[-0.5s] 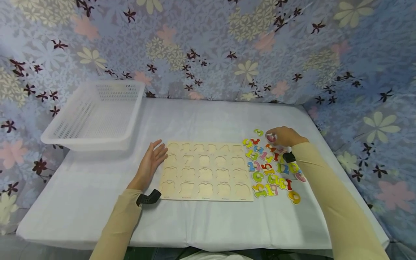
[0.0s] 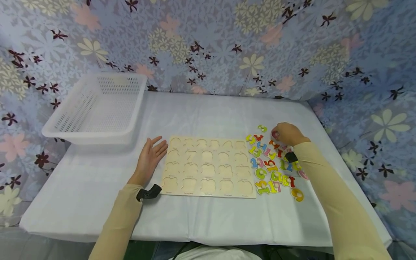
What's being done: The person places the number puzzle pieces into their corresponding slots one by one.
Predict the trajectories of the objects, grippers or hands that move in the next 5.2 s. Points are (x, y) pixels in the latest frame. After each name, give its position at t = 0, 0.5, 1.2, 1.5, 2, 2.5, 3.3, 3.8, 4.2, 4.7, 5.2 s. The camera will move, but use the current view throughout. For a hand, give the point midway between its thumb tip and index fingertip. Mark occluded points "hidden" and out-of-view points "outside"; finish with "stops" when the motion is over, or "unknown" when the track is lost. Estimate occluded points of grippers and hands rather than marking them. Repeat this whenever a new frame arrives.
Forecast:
pink number 0 piece: (276, 134) (222, 125) (175, 141) stops
right hand: (278, 135) (225, 127) (179, 142) (178, 142) (178, 142) (191, 140) (279, 146) (304, 162) (315, 171) stops

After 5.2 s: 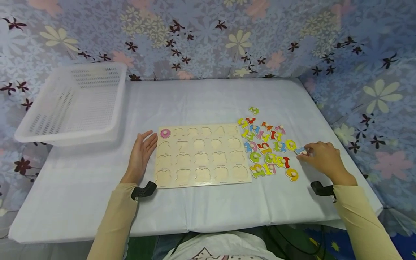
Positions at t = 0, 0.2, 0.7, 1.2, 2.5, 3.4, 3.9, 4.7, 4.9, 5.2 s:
blue and pink number 10 piece: (302, 152) (303, 149) (261, 147) (209, 166) (235, 145) stops
green number 3 piece: (254, 110) (254, 110) (254, 110) (254, 110) (254, 110) (254, 110) (254, 110) (257, 110) (247, 108) (220, 114)
right hand: (305, 153) (305, 151) (261, 148) (212, 166) (238, 146) (255, 138) (268, 117) (260, 113) (250, 110) (224, 117)

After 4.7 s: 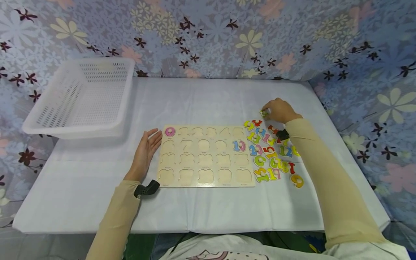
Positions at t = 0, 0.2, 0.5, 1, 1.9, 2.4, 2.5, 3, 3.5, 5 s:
green number 3 piece: (265, 113) (255, 110) (227, 115) (211, 130) stops
yellow number 8 piece: (296, 152) (296, 152) (296, 152) (296, 152) (296, 152) (296, 152) (296, 152) (297, 149) (283, 140) (203, 144)
right hand: (267, 115) (258, 112) (230, 119) (215, 133) (249, 135) (293, 142) (296, 146) (300, 150) (286, 142) (207, 147)

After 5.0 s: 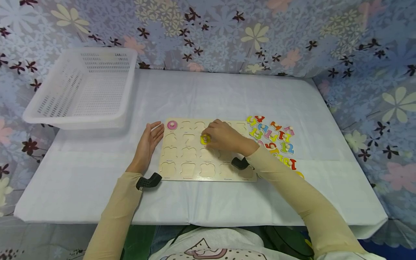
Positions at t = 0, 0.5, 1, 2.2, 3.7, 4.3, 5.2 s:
green number 6 piece: (262, 156) (262, 156) (262, 156) (262, 156) (249, 146) (176, 134) (169, 138)
right hand: (210, 142) (249, 148) (291, 156) (294, 163) (253, 145) (180, 134) (174, 138)

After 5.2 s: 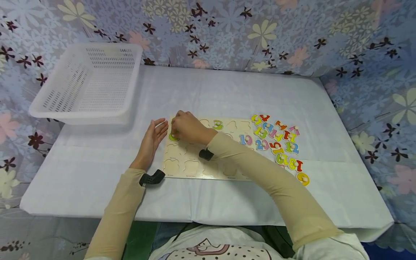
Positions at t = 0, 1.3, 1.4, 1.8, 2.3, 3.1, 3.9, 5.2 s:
green and blue number 12 piece: (292, 147) (292, 147) (292, 147) (292, 147) (292, 147) (294, 147) (225, 149) (194, 151)
right hand: (178, 136) (225, 141) (238, 141) (285, 147) (302, 162) (301, 149) (235, 151) (225, 153)

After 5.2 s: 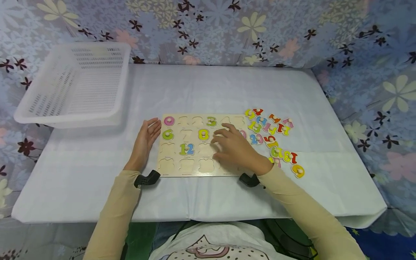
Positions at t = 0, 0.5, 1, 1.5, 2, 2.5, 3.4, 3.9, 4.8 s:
orange number 9 piece: (298, 170) (298, 170) (298, 170) (299, 173) (292, 165) (230, 132) (221, 134) stops
right hand: (218, 150) (278, 153) (302, 169) (303, 174) (296, 169) (236, 136) (227, 137) (249, 131) (293, 123)

